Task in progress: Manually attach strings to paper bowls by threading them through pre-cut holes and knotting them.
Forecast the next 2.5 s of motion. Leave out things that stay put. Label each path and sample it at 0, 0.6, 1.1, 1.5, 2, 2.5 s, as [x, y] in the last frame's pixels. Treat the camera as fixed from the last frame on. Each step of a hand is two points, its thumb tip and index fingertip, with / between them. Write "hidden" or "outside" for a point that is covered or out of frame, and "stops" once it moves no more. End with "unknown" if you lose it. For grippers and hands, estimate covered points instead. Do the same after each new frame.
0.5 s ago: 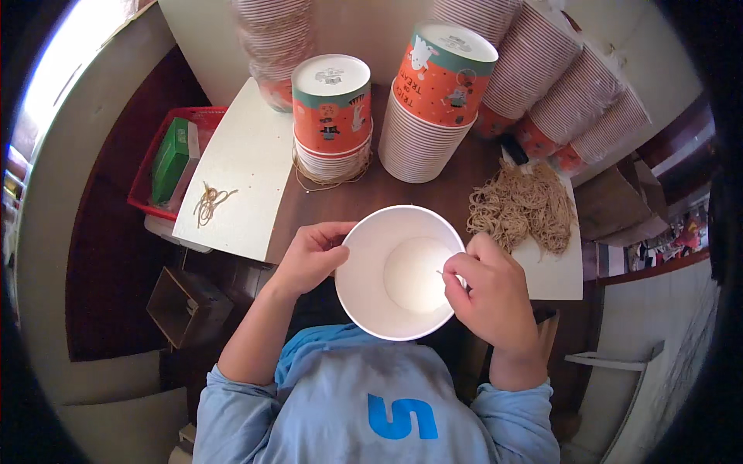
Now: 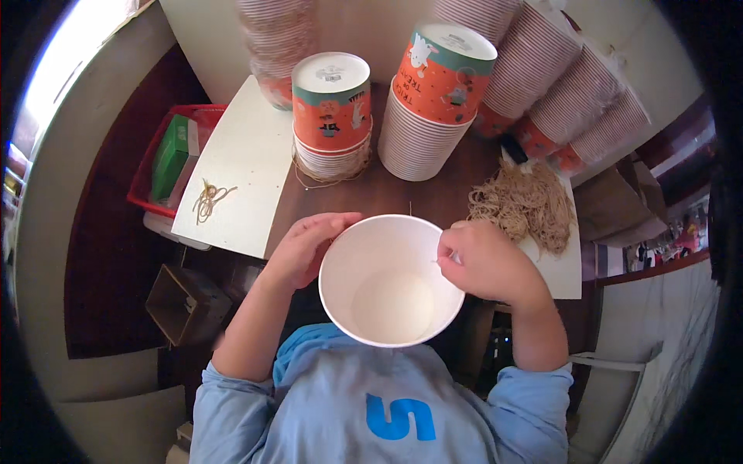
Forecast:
paper bowl with white interior: [391, 280] [415, 257] [403, 276] [397, 293] [389, 295] [401, 261]
thin metal poking tool: [438, 262] [469, 240] hidden hidden hidden [424, 228]
left hand: [344, 229]/[362, 223] [339, 240]/[359, 221] [352, 240]/[353, 234] [360, 245]/[363, 242] [363, 245]/[357, 244] [361, 233]/[353, 231]
right hand: [446, 261]/[448, 257] [479, 243]/[482, 242] [462, 251]/[465, 248] [439, 262]/[444, 259] [431, 270]/[434, 267] [418, 230]/[420, 226]

